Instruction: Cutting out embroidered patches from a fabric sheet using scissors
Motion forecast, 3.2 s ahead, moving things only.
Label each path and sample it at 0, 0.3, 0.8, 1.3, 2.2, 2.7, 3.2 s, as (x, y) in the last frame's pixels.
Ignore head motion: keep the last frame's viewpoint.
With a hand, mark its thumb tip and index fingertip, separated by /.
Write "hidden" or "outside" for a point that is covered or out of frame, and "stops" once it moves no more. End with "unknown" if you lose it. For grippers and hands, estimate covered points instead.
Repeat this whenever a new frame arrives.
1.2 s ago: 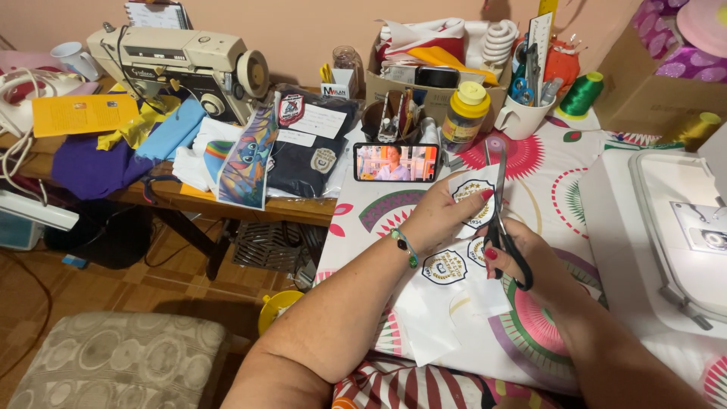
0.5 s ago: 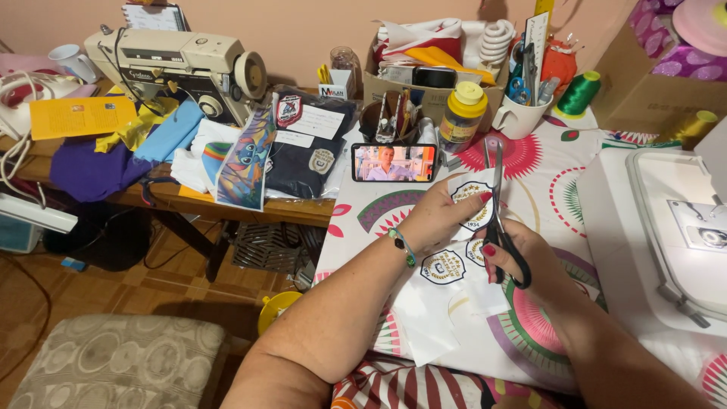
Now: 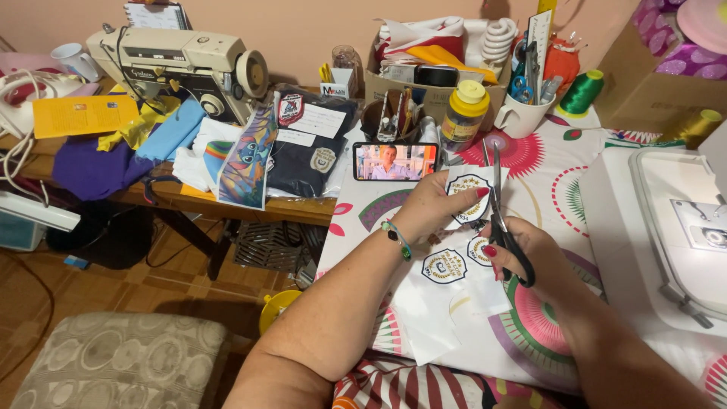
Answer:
left hand: (485, 194)/(480, 190) (489, 195)/(482, 189) (489, 198)/(482, 191) (480, 184)/(474, 182) (475, 201)/(469, 199) (479, 202)/(473, 196) (481, 205)/(475, 198)
right hand: (485, 248)/(487, 238) (486, 249)/(488, 236) (485, 249)/(489, 236) (483, 251)/(485, 240) (489, 262)/(485, 247) (484, 257)/(484, 255) (486, 251)/(479, 247)

